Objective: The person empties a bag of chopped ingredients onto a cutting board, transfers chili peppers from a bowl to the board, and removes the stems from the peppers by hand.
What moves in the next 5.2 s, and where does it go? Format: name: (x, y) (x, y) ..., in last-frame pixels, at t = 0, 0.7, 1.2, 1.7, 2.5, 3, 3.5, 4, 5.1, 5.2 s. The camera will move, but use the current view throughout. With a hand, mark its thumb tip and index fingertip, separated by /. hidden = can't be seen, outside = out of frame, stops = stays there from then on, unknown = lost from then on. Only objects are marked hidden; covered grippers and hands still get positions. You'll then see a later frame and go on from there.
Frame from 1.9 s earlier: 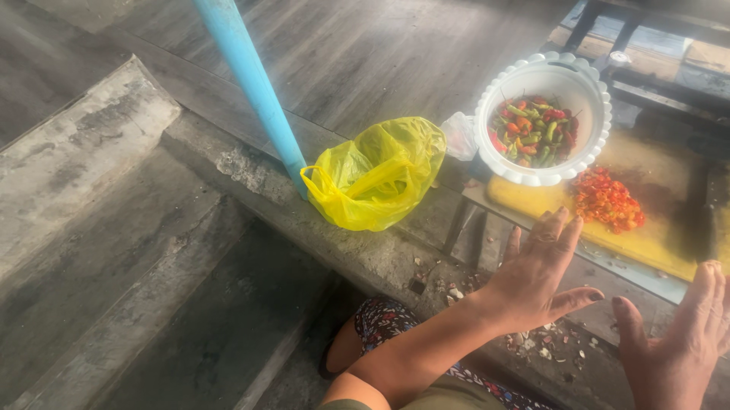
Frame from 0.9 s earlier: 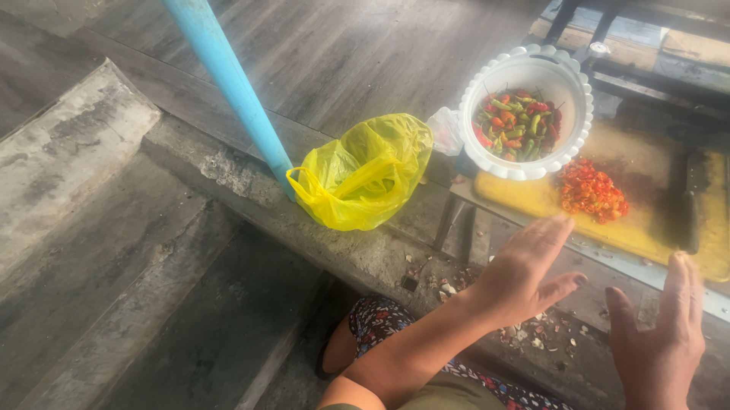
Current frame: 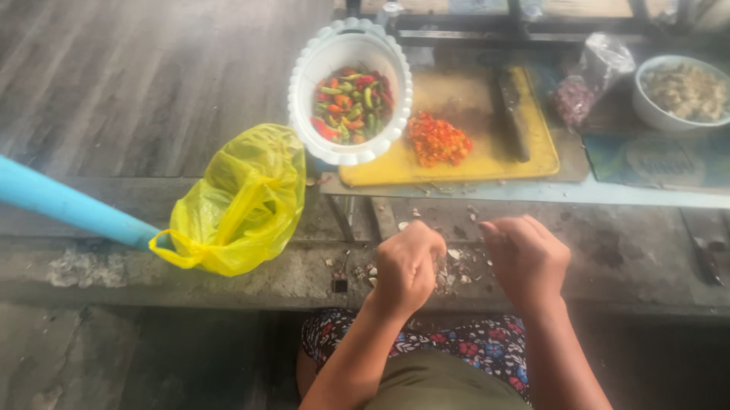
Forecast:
small clear plastic bag: (587, 85) (587, 85) (560, 81) (523, 96) (390, 149) (425, 124) (431, 131) (446, 125) (422, 96) (410, 100)
chopped red chilies: (438, 140) (438, 140) (438, 140) (438, 140) hidden hidden (464, 65) (460, 51) (424, 98) (412, 104)
left hand: (424, 240)/(438, 247) (421, 224)/(425, 211) (418, 217)/(413, 182) (431, 163)/(430, 122) (384, 133)/(395, 114) (418, 109)/(430, 88) (425, 100)/(434, 80) (457, 80)/(446, 66) (434, 39)/(433, 40) (425, 41)/(425, 40)
right hand: (487, 225)/(495, 228) (509, 168)/(507, 141) (578, 65)/(590, 56) unknown

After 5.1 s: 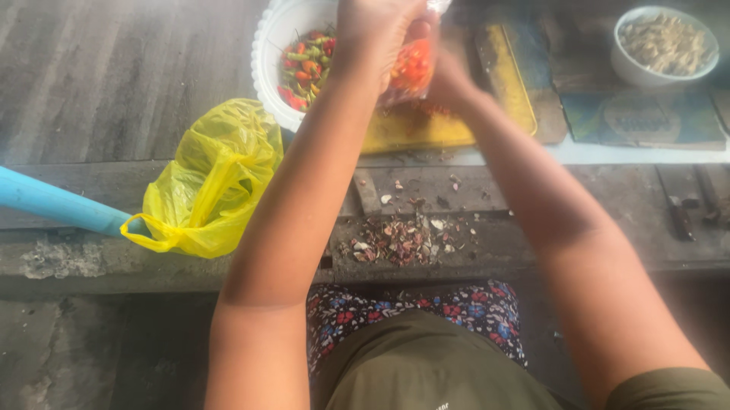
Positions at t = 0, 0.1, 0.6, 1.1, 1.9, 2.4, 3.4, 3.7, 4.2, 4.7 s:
small clear plastic bag: (411, 61) (398, 66) (401, 53) (400, 52) (411, 84) (421, 90) (390, 82) (399, 86) (416, 86) (411, 83)
chopped red chilies: (412, 65) (398, 72) (400, 59) (401, 59) (408, 101) (421, 100) (391, 95) (399, 102) (414, 100) (411, 98)
left hand: outside outside outside outside (415, 52)/(415, 23) (433, 38)/(425, 12) (389, 44)/(390, 9) (392, 52)/(397, 16) (423, 47)/(422, 16) (409, 43)/(409, 15)
right hand: (410, 52)/(401, 45) (390, 85)/(385, 70) (399, 120)/(389, 109) (412, 110)/(427, 68) (449, 33)/(449, 36) outside (402, 91)/(400, 66) (444, 105)/(418, 95) outside/(446, 2) (460, 54)/(466, 54)

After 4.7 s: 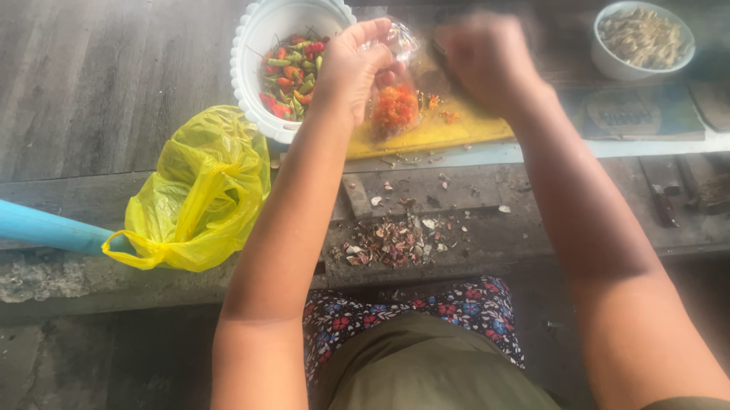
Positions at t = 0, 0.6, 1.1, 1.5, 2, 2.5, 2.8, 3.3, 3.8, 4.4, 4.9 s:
small clear plastic bag: (395, 91) (398, 94) (396, 91) (397, 96) (398, 93) (394, 87) (398, 93) (397, 95) (402, 85) (435, 130) (419, 154)
chopped red chilies: (396, 106) (399, 109) (396, 107) (394, 108) (398, 109) (393, 101) (396, 107) (396, 110) (398, 111) (435, 141) (418, 163)
left hand: (391, 51)/(390, 23) (389, 58)/(393, 28) (393, 53)/(398, 25) (404, 50)/(406, 27) (393, 54)/(397, 24) (393, 50)/(398, 22) (409, 43)/(409, 22) (389, 46)/(402, 36) (390, 26)/(401, 20) (453, 90)/(456, 89) (455, 107)/(446, 115)
right hand: (442, 61)/(448, 60) (431, 113)/(411, 99) (444, 86)/(438, 82) (429, 3)/(430, 7) (449, 119)/(422, 114) (449, 78)/(446, 72) (432, 13)/(434, 15) (435, 29)/(429, 18) (443, 42)/(441, 16) (456, 30)/(444, 39) (477, 96)/(462, 80)

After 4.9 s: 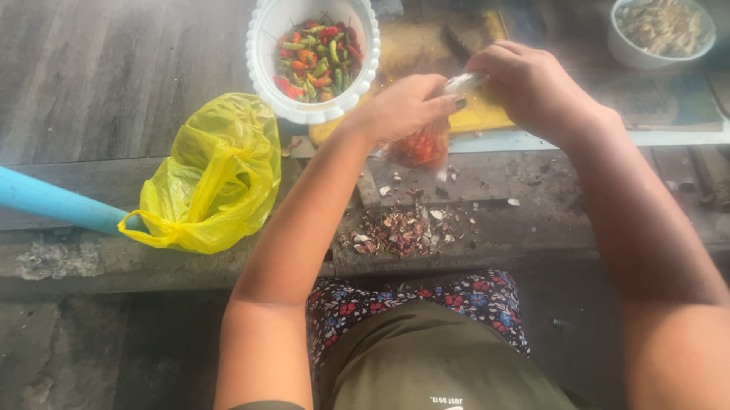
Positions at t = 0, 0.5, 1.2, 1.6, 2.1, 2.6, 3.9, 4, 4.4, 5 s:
small clear plastic bag: (422, 139) (487, 16) (462, 91) (459, 87) (456, 92) (448, 103) (574, 14) (664, 2) outside (728, 53)
chopped red chilies: (421, 148) (494, 11) (464, 98) (460, 97) (457, 99) (448, 104) (570, 19) (666, 4) outside outside
left hand: (460, 91)/(451, 100) (452, 19)/(460, 5) (468, 73)/(469, 66) (462, 48)/(458, 48) (446, 58)/(441, 38) (440, 62)/(445, 46) (419, 104)/(416, 69) (414, 136)/(409, 98) (404, 172)/(396, 129) (405, 172)/(397, 130)
right hand: (481, 79)/(466, 63) (481, 70)/(470, 50) (481, 68)/(479, 59) (465, 61)/(469, 37) (468, 59)/(477, 45) (453, 69)/(454, 60) (539, 51)/(565, 26) (636, 36)/(670, 7) outside (653, 89)/(663, 58)

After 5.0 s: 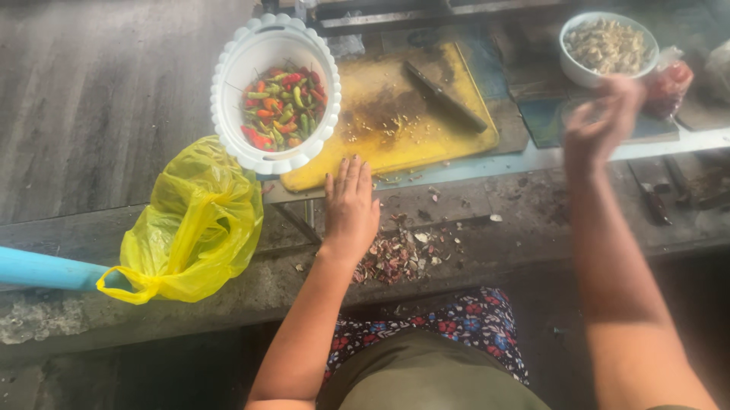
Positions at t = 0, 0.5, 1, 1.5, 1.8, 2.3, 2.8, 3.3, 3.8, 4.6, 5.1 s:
black-handled kitchen knife: (446, 97) (446, 97) (446, 97) (446, 97) (424, 90) (460, 86) (492, 89) (476, 83) (471, 101) stops
left hand: (378, 202)/(366, 164) (301, 189)/(267, 168) (293, 191)/(256, 160) (293, 194)/(264, 166) (311, 204)/(274, 171) (303, 202)/(283, 167) (298, 203)/(285, 175) (387, 143)/(352, 103) (362, 129)/(353, 90) (363, 171)/(374, 160) (264, 180)/(239, 171)
right hand: (596, 108)/(600, 81) (495, 118)/(496, 99) (494, 122)/(492, 110) (487, 125)/(488, 112) (456, 116)/(448, 97) (490, 116)/(498, 93) (510, 110)/(512, 89) (504, 115)/(508, 90) (461, 95)/(461, 66) (383, 148)/(364, 133) (387, 154)/(369, 129)

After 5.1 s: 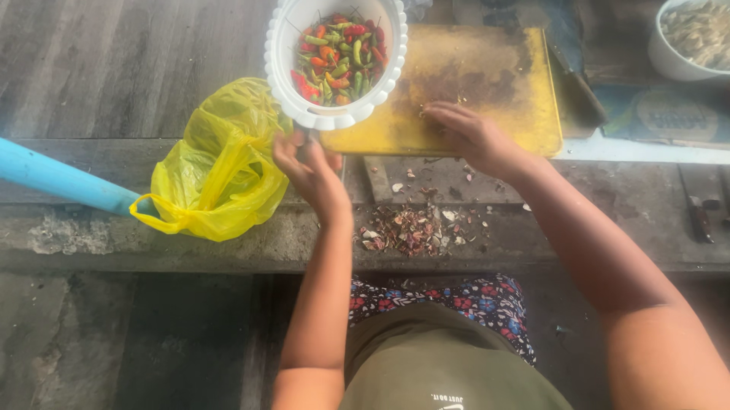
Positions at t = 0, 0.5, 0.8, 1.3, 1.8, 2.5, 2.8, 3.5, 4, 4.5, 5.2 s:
white scalloped bowl: (335, 52) (389, 68) (449, 76) (457, 78) (444, 73) (467, 23) (458, 22) (453, 17) (445, 13) (570, 10) (658, 84)
whole red and green chili peppers: (339, 61) (388, 79) (442, 91) (455, 90) (439, 85) (460, 26) (452, 49) (450, 62) (448, 75) stops
left hand: (316, 144)/(292, 130) (341, 108)/(330, 83) (373, 103)/(376, 78) (433, 139)/(435, 105) (373, 105)/(364, 66) (385, 54)/(354, 47) (411, 53)/(369, 39) (399, 53)/(370, 39) (398, 55)/(377, 38) (389, 55)/(367, 40) (397, 59)/(378, 37)
right hand: (448, 134)/(433, 105) (452, 154)/(436, 149) (505, 135)/(496, 133) (504, 69)/(500, 61) (527, 79)/(535, 68) (549, 33)/(564, 7) (547, 31)/(563, 7) (548, 35)/(561, 25) (545, 31)/(557, 25) (626, 9)/outside outside

